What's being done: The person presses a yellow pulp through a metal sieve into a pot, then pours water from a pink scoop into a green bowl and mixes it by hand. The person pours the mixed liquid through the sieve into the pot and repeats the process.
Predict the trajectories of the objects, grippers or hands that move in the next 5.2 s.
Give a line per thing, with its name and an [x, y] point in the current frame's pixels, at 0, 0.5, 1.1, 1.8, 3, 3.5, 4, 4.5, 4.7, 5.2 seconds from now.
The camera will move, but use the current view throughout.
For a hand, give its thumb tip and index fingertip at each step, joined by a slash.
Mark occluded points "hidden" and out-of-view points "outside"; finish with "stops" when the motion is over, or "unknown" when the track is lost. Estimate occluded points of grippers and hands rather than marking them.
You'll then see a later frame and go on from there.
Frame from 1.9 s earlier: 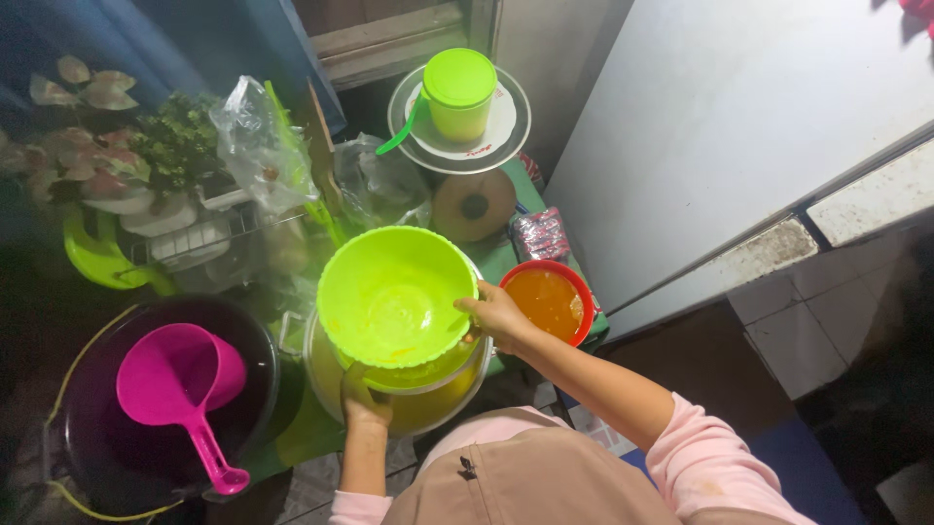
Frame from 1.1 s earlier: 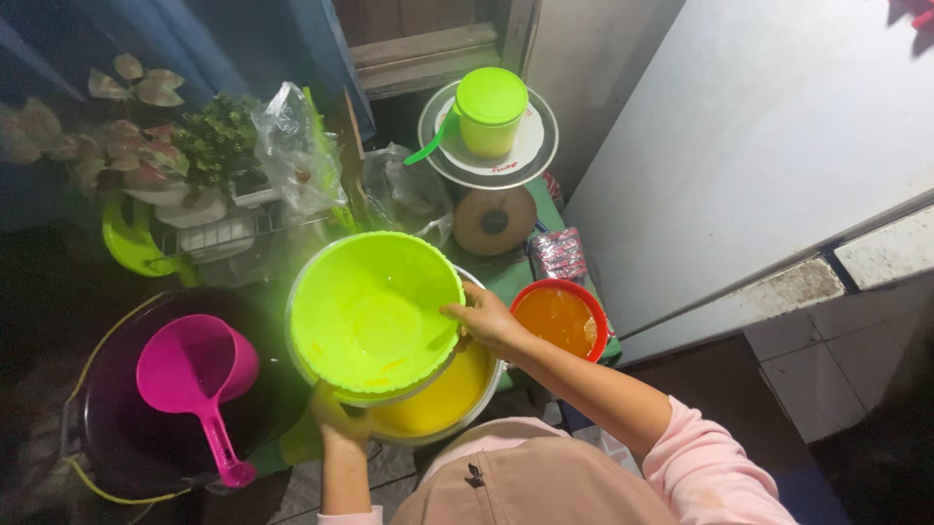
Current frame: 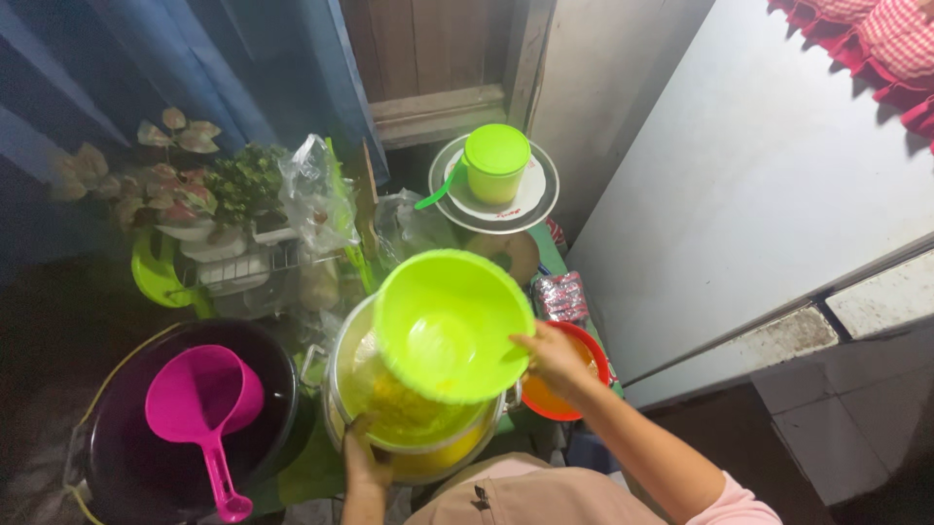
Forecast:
green plastic bowl: [452, 327] [564, 290] [564, 297] [554, 298] stops
round metal sieve: [406, 373] [410, 375] [411, 373] [421, 355] [417, 367] [418, 372] [419, 374] [416, 366] [412, 361] [410, 354]
lump of yellow pulp: [397, 398] [397, 398] [397, 398] [400, 377] [413, 361] [409, 372] [414, 372] [403, 368] [401, 365] [401, 360]
left hand: [369, 414]/[374, 401] [375, 422]/[375, 407] [378, 422]/[376, 408] [375, 395]/[382, 386] [355, 397]/[361, 387] [358, 401]/[368, 392] [360, 403]/[375, 394] [356, 398]/[368, 387] [352, 392]/[363, 382] [350, 387]/[365, 376]
right hand: [514, 336]/[506, 330] [590, 312]/[590, 310] [582, 312]/[581, 317] [416, 409]/[405, 361] [406, 327]/[389, 347] [389, 363]/[383, 376] [411, 372]/[406, 376] [392, 374]/[401, 368] [391, 371]/[402, 365] [393, 358]/[413, 354]

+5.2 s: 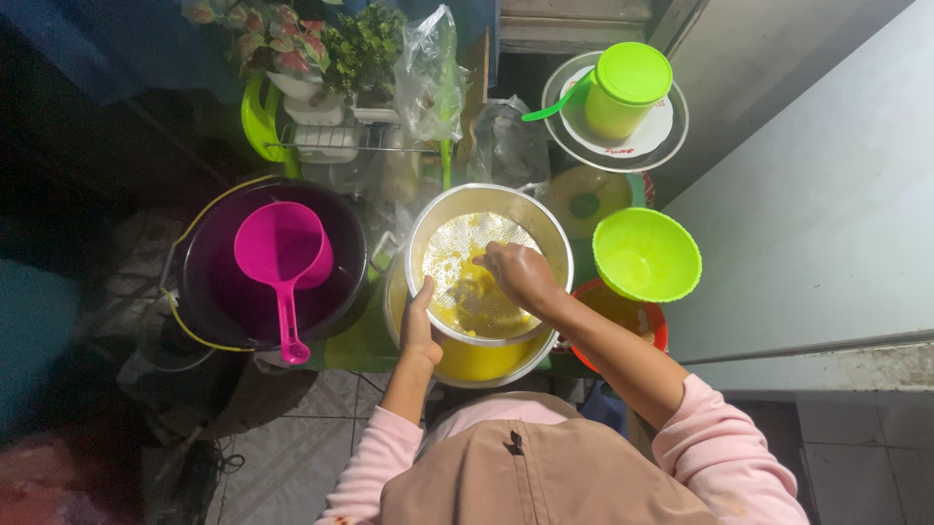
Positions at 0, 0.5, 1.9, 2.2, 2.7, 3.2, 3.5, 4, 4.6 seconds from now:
round metal sieve: [489, 264] [488, 263] [479, 273] [479, 273] [487, 274] [492, 272] [497, 274] [506, 276] [489, 272]
lump of yellow pulp: [483, 265] [483, 263] [639, 246] [640, 258] [632, 261] [621, 266] stops
right hand: [476, 261]/[496, 264] [475, 259]/[498, 264] [631, 250]/[632, 234] [631, 260]/[646, 246] [604, 220]/[604, 212] [477, 301]/[476, 297] [480, 255]/[475, 244] [450, 305]/[450, 293] [517, 305]/[516, 297]

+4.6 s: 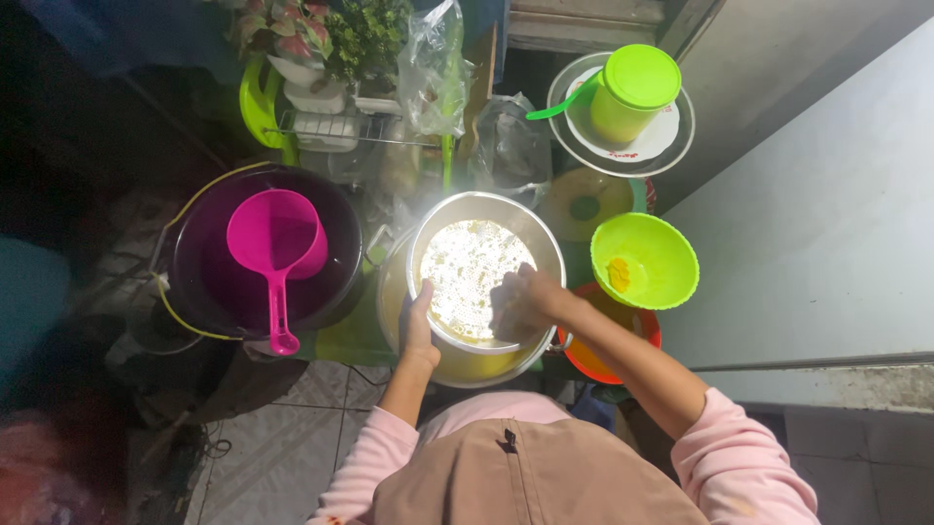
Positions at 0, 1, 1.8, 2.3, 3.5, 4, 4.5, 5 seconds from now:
pink water scoop: [276, 239] [276, 239] [276, 239] [276, 239] [276, 239] [299, 240] [311, 236] [310, 236]
left hand: [426, 281]/[429, 275] [430, 291]/[441, 288] [424, 294]/[436, 289] [423, 295]/[431, 293] [424, 279]/[431, 270] [432, 278]/[428, 297] [438, 278]/[449, 284] [432, 275]/[438, 295]
right hand: [513, 306]/[513, 298] [474, 284]/[500, 282] [466, 278]/[484, 285] [628, 250]/[632, 238] [389, 273]/[383, 261] [297, 288]/[301, 289] [339, 275]/[344, 267] [338, 288]/[344, 284]

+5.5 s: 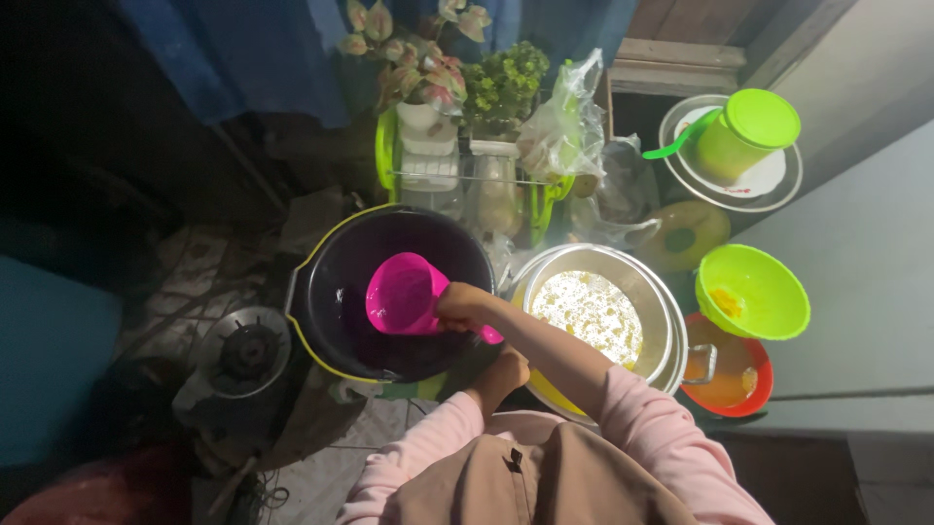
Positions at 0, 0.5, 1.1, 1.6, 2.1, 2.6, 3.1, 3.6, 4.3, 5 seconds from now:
round metal sieve: [595, 318] [602, 318] [592, 320] [591, 322] [592, 317] [658, 312] [659, 307] [644, 300] [668, 300] [671, 299]
pink water scoop: [409, 295] [427, 272] [451, 256] [530, 257] [711, 263] [891, 315] [909, 319] [886, 317] [897, 321] [907, 324]
left hand: [529, 322]/[538, 322] [528, 324]/[532, 323] [527, 320]/[529, 315] [536, 321]/[541, 320] [544, 316]/[544, 314] [613, 315]/[605, 315] [618, 315]/[610, 310] [604, 303]/[595, 302] [627, 299]/[615, 298] [630, 299]/[619, 298]
right hand: [438, 315]/[441, 325] [464, 299]/[461, 302] [494, 298]/[483, 298] [568, 315]/[560, 314] [741, 337]/[719, 319] [903, 374]/[887, 366] [917, 369]/[906, 368] [893, 364]/[885, 367] [893, 365]/[888, 369] [905, 368]/[898, 373]

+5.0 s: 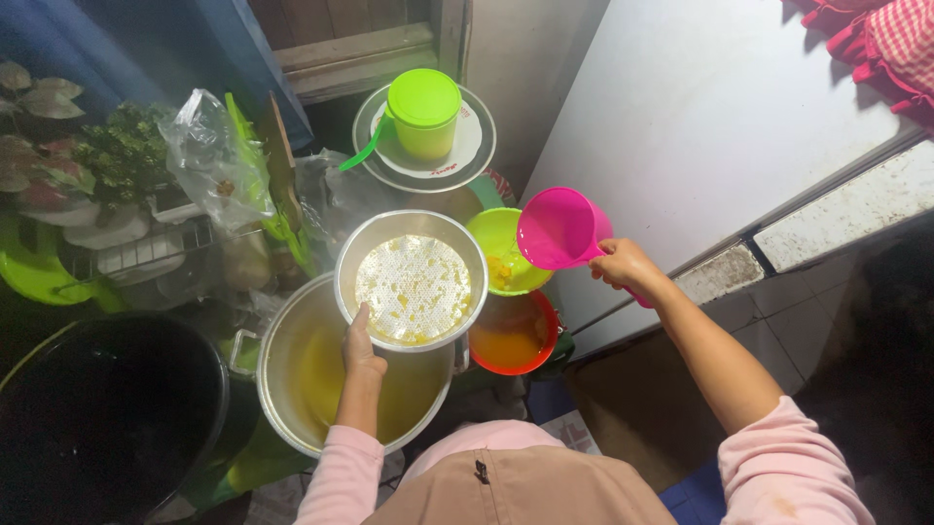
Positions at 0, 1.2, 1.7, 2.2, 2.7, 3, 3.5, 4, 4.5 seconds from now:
right hand: [592, 261]/[592, 266] [588, 264]/[589, 266] [587, 265]/[586, 266] [585, 264]/[584, 264] [581, 263]/[579, 263] [579, 264]/[578, 262] [579, 264]/[581, 258] [579, 262]/[580, 250] [579, 261]/[578, 248]

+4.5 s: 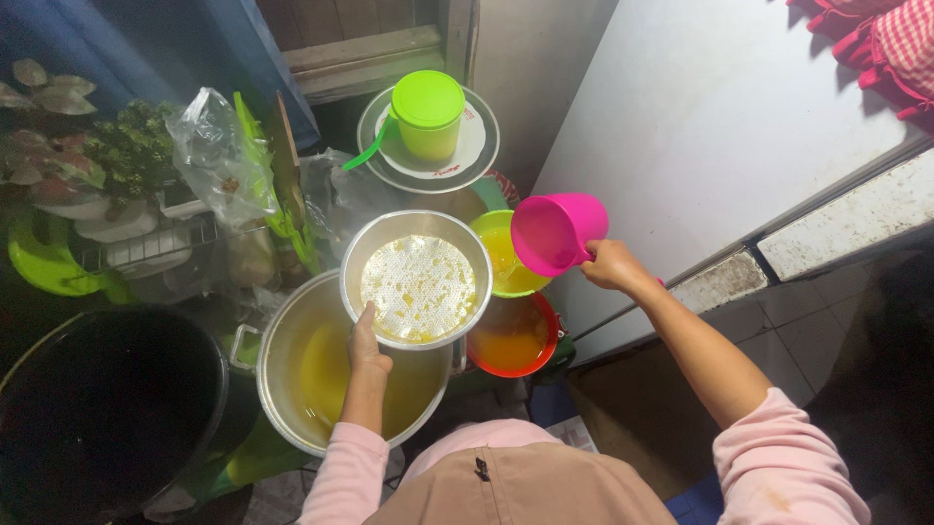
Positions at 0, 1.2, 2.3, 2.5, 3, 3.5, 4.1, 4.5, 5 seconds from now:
round metal sieve: [416, 280] [417, 283] [376, 311] [375, 312] [347, 320] [341, 316] [359, 312] [400, 305] [418, 284]
pink water scoop: [560, 233] [547, 208] [122, 397] [146, 393] [154, 392] stops
left hand: [370, 302]/[376, 300] [371, 308]/[378, 305] [331, 338]/[353, 352] [326, 344]/[342, 359] [298, 352]/[318, 354] [292, 351]/[309, 353] [313, 351]/[316, 341] [359, 340]/[356, 349] [387, 324]/[375, 315]
right hand: [585, 264]/[584, 251] [585, 241]/[579, 247] [136, 419]/[146, 405] [159, 416]/[175, 401] [166, 421]/[184, 406] [175, 417]/[187, 407] [301, 328]/[284, 325] [421, 331]/[409, 313] [526, 263]/[524, 246]

